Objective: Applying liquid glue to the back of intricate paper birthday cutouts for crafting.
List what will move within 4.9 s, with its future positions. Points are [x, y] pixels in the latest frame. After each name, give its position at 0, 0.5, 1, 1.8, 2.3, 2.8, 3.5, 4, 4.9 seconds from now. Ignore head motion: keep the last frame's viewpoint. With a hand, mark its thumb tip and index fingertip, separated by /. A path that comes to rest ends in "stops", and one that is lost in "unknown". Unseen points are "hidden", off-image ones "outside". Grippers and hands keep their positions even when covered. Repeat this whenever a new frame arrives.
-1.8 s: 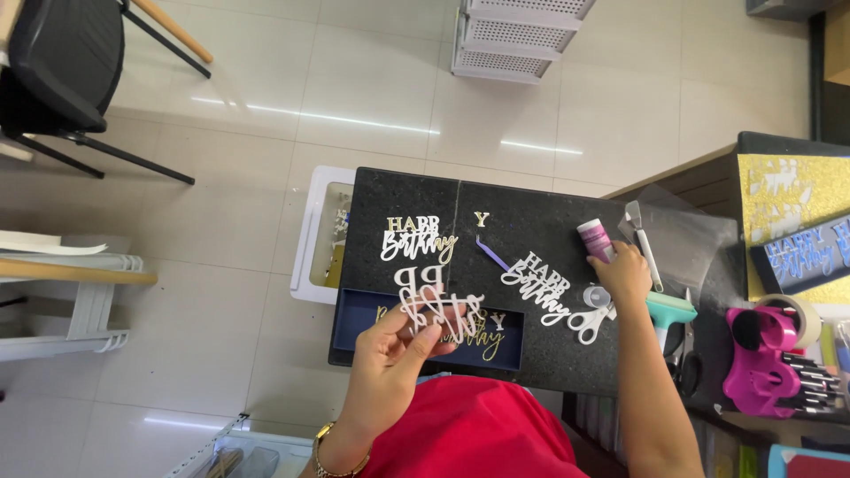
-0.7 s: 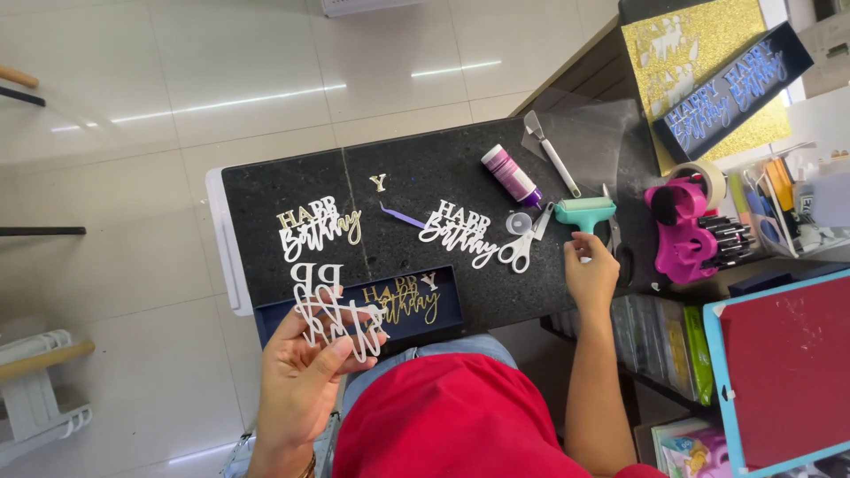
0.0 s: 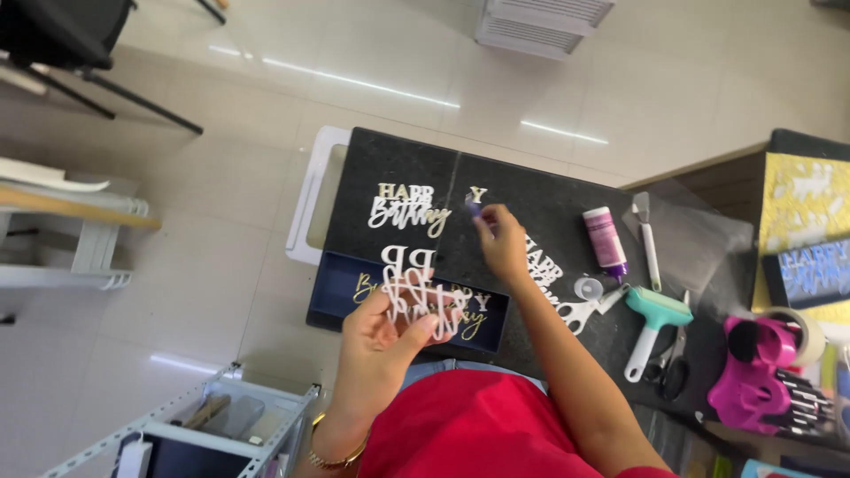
white paper birthday lettering cutout: [417, 288] [367, 283] [301, 293] [268, 300] [290, 295] [327, 316] [399, 256] [414, 265] [511, 318]
purple tweezers: [477, 212] [461, 348] [370, 359] [346, 354] [423, 302] [425, 343] [586, 363] [588, 357] [596, 329]
purple and white glue bottle: [606, 242] [606, 242] [606, 242] [606, 242] [606, 242] [606, 242] [606, 242] [606, 242] [648, 433]
left hand: [434, 316]/[434, 289] [401, 303]/[401, 288] [335, 310]/[328, 292] [296, 304]/[288, 293] [317, 323]/[312, 300] [343, 348]/[343, 323] [406, 277]/[413, 250] [420, 288]/[428, 263] [486, 342]/[502, 286]
right hand: [476, 221]/[482, 218] [466, 351]/[467, 323] [365, 367]/[379, 350] [337, 358]/[349, 341] [385, 313]/[397, 298] [395, 299]/[395, 303] [580, 369]/[587, 357] [601, 268]/[627, 254] outside/[715, 436]

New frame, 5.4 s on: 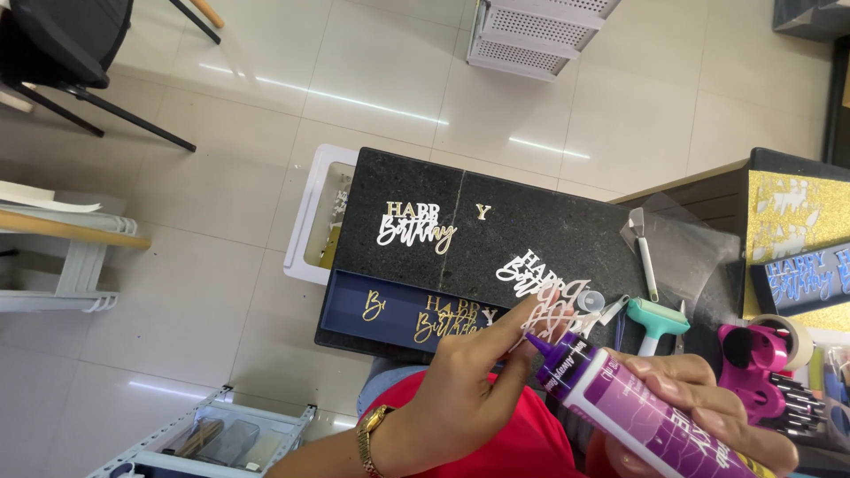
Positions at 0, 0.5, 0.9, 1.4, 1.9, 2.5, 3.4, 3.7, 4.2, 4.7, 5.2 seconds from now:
white paper birthday lettering cutout: [558, 312] [557, 311] [556, 308] [555, 306] [553, 301] [546, 296] [546, 297] [545, 294] [546, 297] stops
purple and white glue bottle: [644, 414] [651, 416] [646, 414] [636, 410] [627, 411] [634, 410] [644, 403] [649, 407] [646, 405] [663, 400] [677, 409]
left hand: [528, 349]/[543, 290] [528, 344]/[539, 291] [526, 343]/[538, 286] [518, 345]/[541, 283] [517, 346]/[530, 279] [518, 346]/[520, 265] [515, 344]/[525, 266] [516, 342]/[523, 265] [510, 345]/[523, 266] [521, 340]/[524, 268] [522, 345]/[520, 270]
right hand: [689, 469]/[693, 400] [621, 450]/[727, 421] [615, 454]/[707, 415] [595, 441]/[675, 397] [597, 451]/[688, 404] [669, 447]/[649, 372] [623, 439]/[663, 378] [666, 448]/[685, 372] [624, 452]/[666, 377] [633, 430]/[692, 384] [650, 440]/[717, 390]

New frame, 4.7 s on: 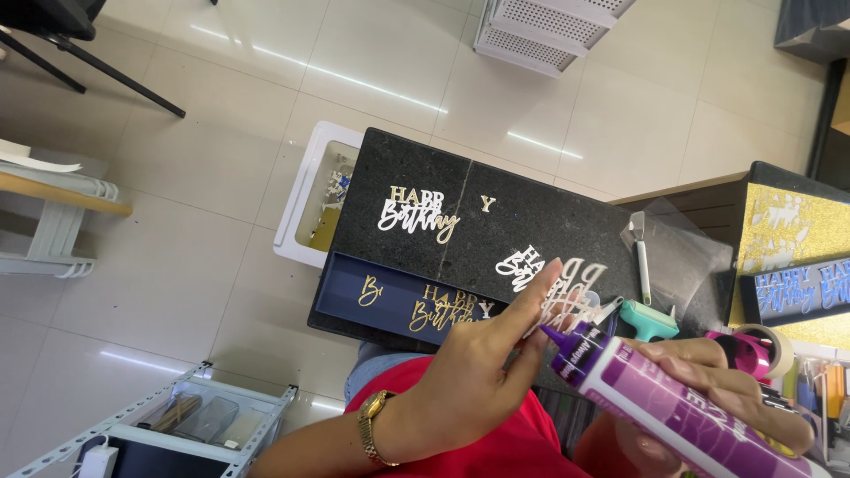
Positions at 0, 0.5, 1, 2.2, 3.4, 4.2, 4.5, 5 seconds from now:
white paper birthday lettering cutout: [571, 297] [569, 301] [567, 298] [567, 298] [571, 302] [568, 316] [568, 321] [560, 312]
purple and white glue bottle: [671, 405] [683, 414] [676, 412] [676, 418] [672, 434] [697, 432] [698, 434] [683, 437]
left hand: [541, 338]/[551, 266] [543, 343]/[548, 267] [540, 339]/[549, 268] [538, 339]/[545, 265] [535, 342]/[543, 270] [538, 352]/[547, 279] [542, 357]/[549, 286] [532, 349]/[533, 272]
right hand: [638, 433]/[704, 392] [655, 444]/[727, 398] [639, 434]/[725, 399] [641, 430]/[725, 406] [629, 451]/[685, 397] [667, 445]/[743, 426] [675, 448]/[735, 418] [676, 467]/[735, 426]

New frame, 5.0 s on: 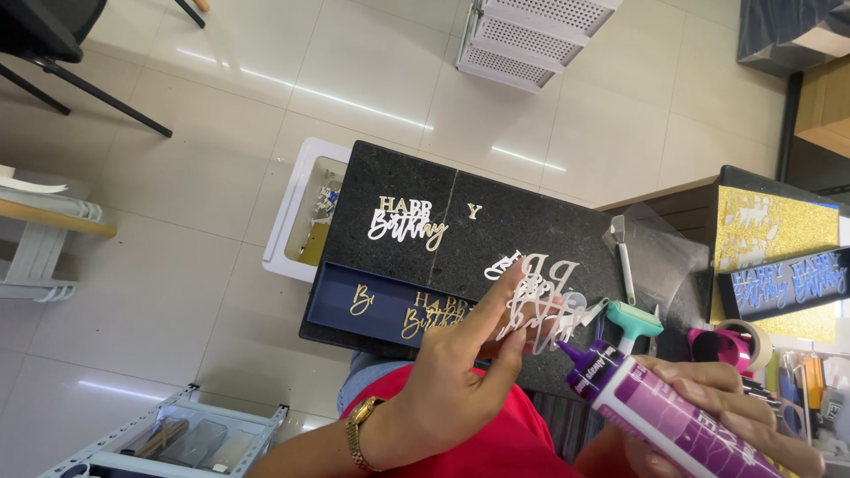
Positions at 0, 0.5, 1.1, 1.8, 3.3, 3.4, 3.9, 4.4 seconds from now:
white paper birthday lettering cutout: [542, 300] [541, 298] [540, 297] [538, 303] [531, 280] stops
purple and white glue bottle: [664, 418] [658, 421] [666, 425] [677, 416] [640, 392] [638, 391] [634, 385] [632, 387]
right hand: [659, 446]/[711, 404] [647, 442]/[715, 416] [679, 453]/[744, 421] [660, 442]/[732, 409] [625, 422]/[669, 378] [616, 422]/[671, 378] [633, 417]/[654, 369] [598, 409]/[672, 380]

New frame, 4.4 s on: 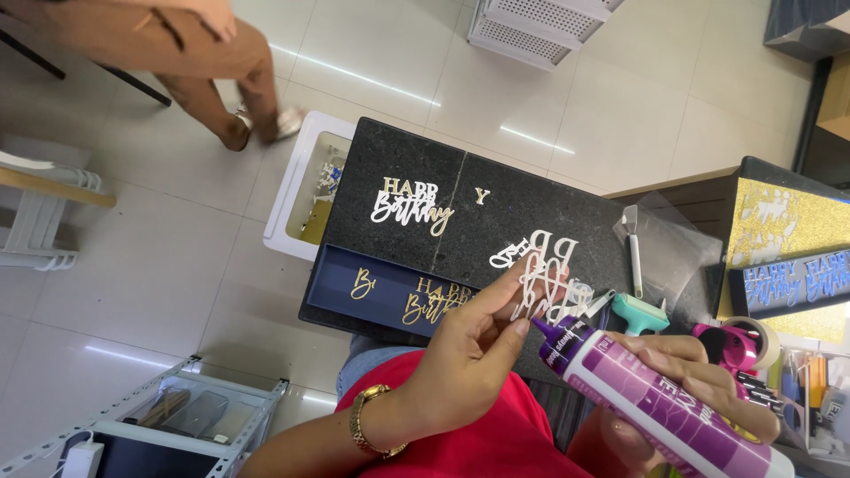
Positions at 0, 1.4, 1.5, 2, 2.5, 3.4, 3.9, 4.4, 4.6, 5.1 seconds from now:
white paper birthday lettering cutout: [550, 279] [543, 298] [537, 290] [512, 302] [511, 313] [605, 375] [641, 430] [629, 444] [631, 436] [624, 387]
purple and white glue bottle: [655, 405] outside outside [633, 310] [617, 300] stops
left hand: [526, 325]/[538, 254] [524, 330]/[533, 264] [525, 327]/[532, 264] [506, 335]/[493, 278] [509, 345]/[488, 291] [593, 396]/[586, 326] [614, 441]/[574, 327] [599, 445]/[579, 332] [599, 436]/[581, 327] [599, 404]/[563, 306]
right hand: [612, 422]/[695, 395] outside outside [626, 300]/[651, 301] [601, 295]/[634, 293] [610, 396]/[637, 349] [668, 420]/[649, 363] [619, 390]/[612, 386] [630, 403]/[610, 383] [648, 405]/[681, 385]

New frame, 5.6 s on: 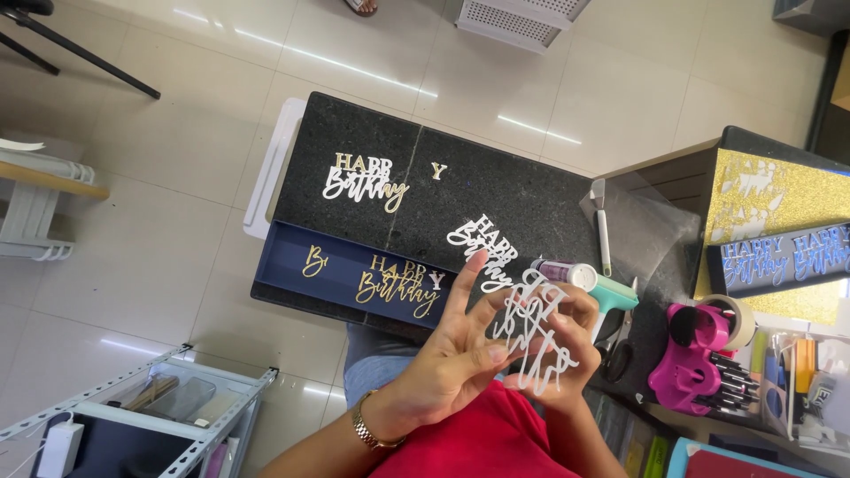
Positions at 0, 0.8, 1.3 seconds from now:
white paper birthday lettering cutout: [534, 332] [514, 306] [404, 210]
left hand: [506, 348]/[479, 253] [480, 324]/[477, 242] [222, 313]/[181, 290]
right hand: [511, 381]/[555, 317] [492, 332]/[528, 294] [387, 232]/[409, 196]

